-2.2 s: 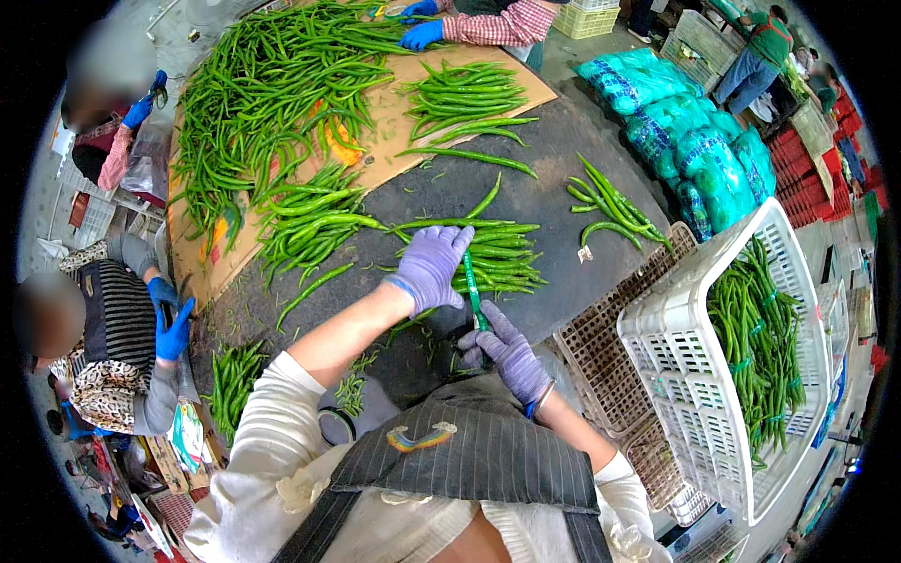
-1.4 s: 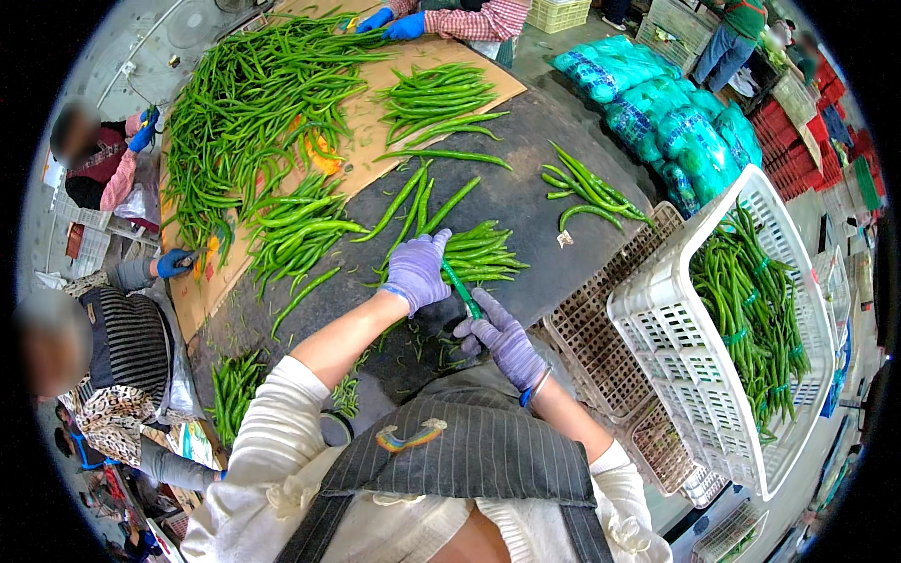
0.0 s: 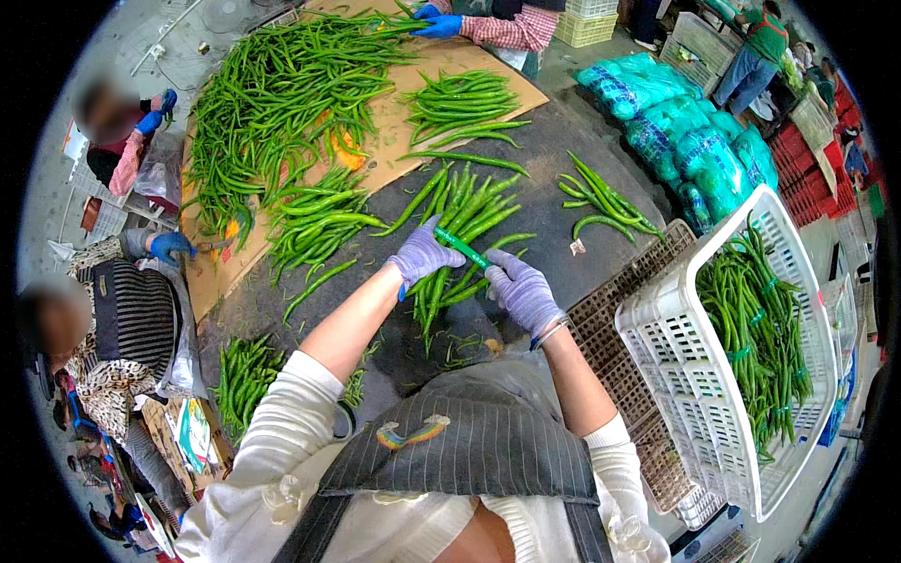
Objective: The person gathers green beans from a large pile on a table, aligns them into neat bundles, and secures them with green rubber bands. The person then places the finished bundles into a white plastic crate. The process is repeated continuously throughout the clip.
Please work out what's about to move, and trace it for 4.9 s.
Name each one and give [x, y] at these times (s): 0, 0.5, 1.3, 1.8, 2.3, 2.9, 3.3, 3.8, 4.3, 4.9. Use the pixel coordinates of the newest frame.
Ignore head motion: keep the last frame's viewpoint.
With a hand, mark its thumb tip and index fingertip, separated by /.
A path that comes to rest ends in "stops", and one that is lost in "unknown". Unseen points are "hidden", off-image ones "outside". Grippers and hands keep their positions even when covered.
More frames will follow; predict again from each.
bundle of long green peppers: [450, 242] [444, 225] [418, 192] [429, 160] [455, 219] [459, 212] [474, 222] [469, 209] [527, 218] [507, 247]
roll of green tape: [496, 279] [485, 235] [465, 208] [450, 188] [492, 239] hidden hidden hidden [535, 273] [534, 272]
left hand: [466, 259]/[453, 219] [457, 253]/[470, 221] [436, 230]/[447, 164] [432, 175]/[406, 123] [464, 241]/[461, 196] [473, 235]/[462, 178] [475, 229]/[468, 197] [477, 230]/[477, 176] [520, 201]/[512, 170] [514, 277]/[524, 210]
right hand: [491, 270]/[489, 257] [476, 222]/[480, 207] [462, 191]/[452, 175] [414, 215]/[409, 196] [478, 227]/[475, 223] [500, 235]/[508, 236] [506, 234]/[502, 230] [509, 242]/[512, 242] [537, 240]/[529, 246] [529, 258]/[522, 256]

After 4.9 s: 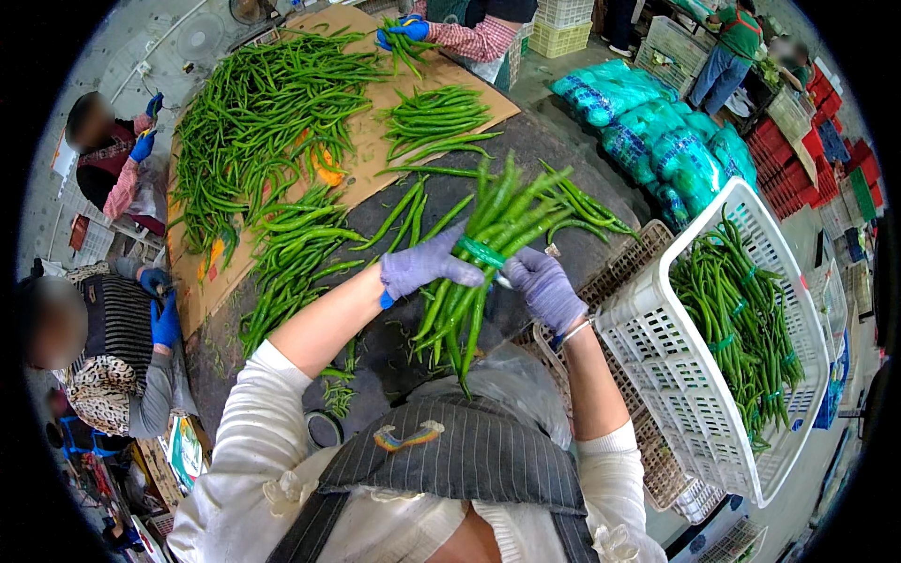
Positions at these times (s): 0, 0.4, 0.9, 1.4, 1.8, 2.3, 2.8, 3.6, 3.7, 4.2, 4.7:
bundle of long green peppers: [479, 253] [477, 246] [495, 241] [472, 245] [497, 253] [490, 246] [501, 249] [469, 216] [487, 230] [404, 214] [721, 210]
roll of green tape: [507, 277] [512, 276] [519, 274] [521, 274] [523, 274] hidden hidden [516, 262] [510, 255] [532, 294] [549, 327]
left hand: [485, 281]/[494, 217] [495, 256]/[476, 211] [494, 254]/[498, 203] [488, 277]/[489, 231] [498, 273]/[515, 248] [508, 268]/[489, 212] [498, 268]/[509, 195] [468, 230]/[489, 223] [476, 236]/[501, 234] [441, 169]/[475, 160] [697, 223]/[759, 194]
right hand: [501, 263]/[495, 262] [496, 247]/[501, 241] [510, 248]/[499, 244] [489, 256]/[492, 251] [519, 265]/[519, 254] [513, 254]/[514, 249] [497, 262]/[505, 258] [517, 260]/[510, 248] [510, 248]/[505, 238] [561, 235]/[561, 237] [562, 314]/[558, 306]

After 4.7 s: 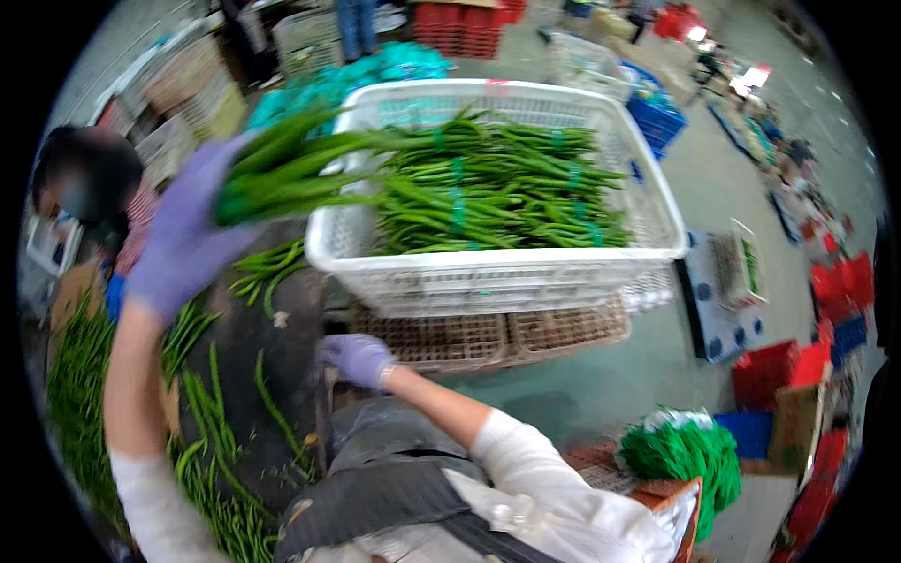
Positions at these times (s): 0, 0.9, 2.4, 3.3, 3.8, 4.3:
bundle of long green peppers: [239, 194] [435, 214] hidden hidden hidden hidden
roll of green tape: [329, 369] hidden [269, 380] [252, 442] stops
handful of long green peppers: hidden hidden [240, 555] [247, 550] [230, 536] [230, 535]
left hand: [243, 225]/[248, 137] [437, 239]/[436, 197] [213, 403]/[196, 399] [286, 561]/[227, 555] [251, 548]/[208, 541] [254, 549]/[219, 540]
right hand: [321, 353]/[321, 347] [377, 361]/[369, 357] [257, 369]/[258, 375] [239, 433]/[242, 441] [243, 427]/[246, 433] [245, 429]/[248, 437]

